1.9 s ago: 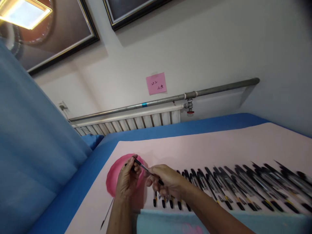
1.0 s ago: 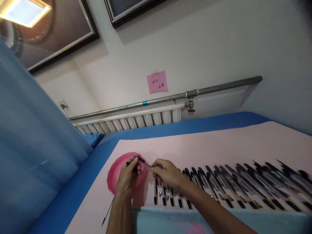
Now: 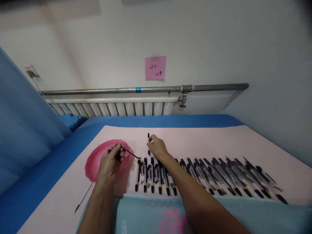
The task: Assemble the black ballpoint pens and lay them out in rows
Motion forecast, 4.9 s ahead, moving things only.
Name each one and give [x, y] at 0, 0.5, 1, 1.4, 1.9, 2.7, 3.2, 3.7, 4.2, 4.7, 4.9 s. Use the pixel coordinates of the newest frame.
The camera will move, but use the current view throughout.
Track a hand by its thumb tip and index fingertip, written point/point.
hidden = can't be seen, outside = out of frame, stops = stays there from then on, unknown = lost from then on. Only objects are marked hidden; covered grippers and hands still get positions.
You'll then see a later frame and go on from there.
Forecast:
thin black ink refill: [132, 154] [137, 155] [153, 138] [149, 141] [149, 146] [146, 145] stops
black and clear pen cap: [111, 151] [121, 150] [122, 151] [119, 153] [124, 157] [127, 154] [123, 157] [119, 159] [120, 158] [123, 154] [137, 140]
left hand: [121, 144]/[120, 146] [129, 146]/[127, 147] [129, 145]/[129, 144] [130, 146]/[130, 145] [131, 147]/[131, 146] [131, 147]/[134, 143] [129, 144]/[131, 145] [129, 146]/[131, 146] [129, 146]/[132, 146] [132, 144]/[137, 143] [122, 141]/[124, 141]
right hand: [150, 144]/[149, 142] [145, 144]/[145, 148] [152, 141]/[152, 142] [149, 145]/[149, 145] [151, 147]/[150, 146] [135, 157]/[129, 157] [154, 146]/[152, 145] [152, 150]/[149, 151] [154, 147]/[150, 149] [134, 157]/[130, 159] [147, 143]/[145, 143]

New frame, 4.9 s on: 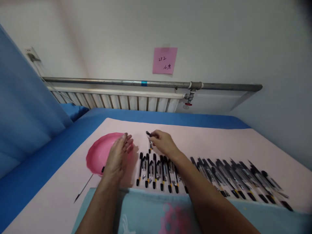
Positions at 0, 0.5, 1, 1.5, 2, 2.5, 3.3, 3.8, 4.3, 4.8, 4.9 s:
black and clear pen cap: [149, 135] [153, 142] stops
clear pen barrel with black ends: hidden hidden hidden [108, 142] [131, 143] [134, 152] [131, 151] [131, 149] [130, 152] [129, 149] [129, 149]
black and clear pen cap: hidden hidden hidden [111, 135] [124, 132] [102, 139] [111, 141] [109, 141] [107, 140] stops
left hand: [126, 135]/[128, 134] [113, 138]/[111, 137] [107, 145]/[105, 143] [111, 142]/[111, 143] [123, 134]/[126, 134] [103, 137]/[102, 135] [120, 133]/[123, 135] [118, 133]/[120, 134] stops
right hand: [151, 139]/[149, 138] [155, 140]/[155, 141] [157, 140]/[154, 141] [154, 138]/[152, 140] [137, 151]/[134, 154] [139, 156]/[138, 161] [134, 157]/[134, 156] [130, 154]/[133, 151] [130, 148]/[129, 156] [130, 153]/[132, 153] [130, 152]/[131, 153]

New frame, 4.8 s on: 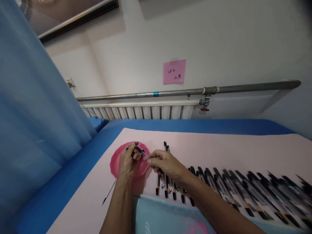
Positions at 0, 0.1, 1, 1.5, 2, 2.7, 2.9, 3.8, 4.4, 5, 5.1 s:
clear pen barrel with black ends: [148, 157] [148, 157] [167, 145] [173, 150] [170, 152] stops
thin black ink refill: hidden hidden [126, 150] [139, 153] [143, 153] [153, 158] [159, 152] [173, 148] stops
black and clear pen cap: [128, 150] [127, 150] [117, 157] [127, 158] [131, 158] [137, 153] [128, 153] [145, 155] [147, 155] stops
left hand: [135, 142]/[137, 143] [135, 142]/[137, 143] [114, 145]/[116, 146] [125, 145]/[126, 146] [130, 146]/[130, 146] [146, 146]/[146, 148] [136, 145]/[136, 147] [157, 150]/[153, 152] [158, 149]/[156, 152] stops
right hand: [148, 161]/[149, 161] [148, 160]/[149, 161] [169, 146]/[167, 148] [173, 148]/[172, 146] [172, 147]/[170, 147] [159, 162]/[156, 163] [167, 157]/[165, 157] [171, 148]/[170, 149] [171, 149]/[170, 149] [178, 154]/[175, 154] [178, 153]/[175, 154]

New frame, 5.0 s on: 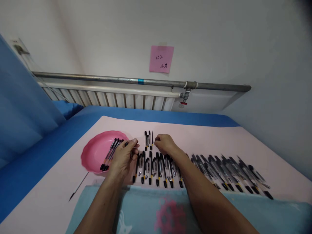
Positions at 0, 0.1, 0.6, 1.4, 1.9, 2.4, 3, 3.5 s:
black and clear pen cap: [126, 144] [126, 144] [126, 145] [132, 153] stops

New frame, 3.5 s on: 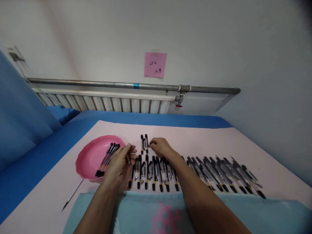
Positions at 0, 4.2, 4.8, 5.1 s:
black and clear pen cap: [128, 159] [148, 139] stops
clear pen barrel with black ends: hidden [106, 159] [105, 157] [103, 150]
black and clear pen cap: hidden [110, 147] [110, 147] [106, 139]
right hand: [152, 145]/[149, 145] [154, 141]/[150, 138] [153, 141]/[150, 139] [154, 136]/[151, 134]

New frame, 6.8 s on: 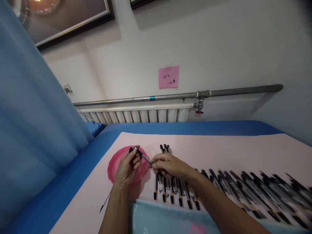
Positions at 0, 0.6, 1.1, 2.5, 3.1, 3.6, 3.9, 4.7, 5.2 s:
clear pen barrel with black ends: [149, 161] [149, 162] [149, 161] [147, 163] [166, 152] [178, 154] [175, 153] [174, 155] [174, 155]
thin black ink refill: hidden hidden hidden hidden [131, 153] [137, 157] [139, 158] [148, 163] [154, 162]
black and clear pen cap: [131, 150] [127, 152] [128, 151] [126, 152] [113, 154] [118, 154] [120, 153] [127, 153] [137, 153]
left hand: [137, 149]/[138, 146] [137, 149]/[134, 151] [136, 148]/[136, 148] [136, 149]/[135, 149] [121, 148]/[119, 151] [127, 149]/[125, 151] [130, 149]/[128, 152] [135, 151]/[134, 153] [145, 152]/[145, 153]
right hand: [154, 167]/[152, 169] [152, 166]/[152, 166] [151, 162]/[152, 167] [150, 165]/[149, 171] [172, 152]/[170, 154] [180, 153]/[178, 154] [177, 153]/[176, 153] [176, 154]/[174, 154] [172, 153]/[171, 155]

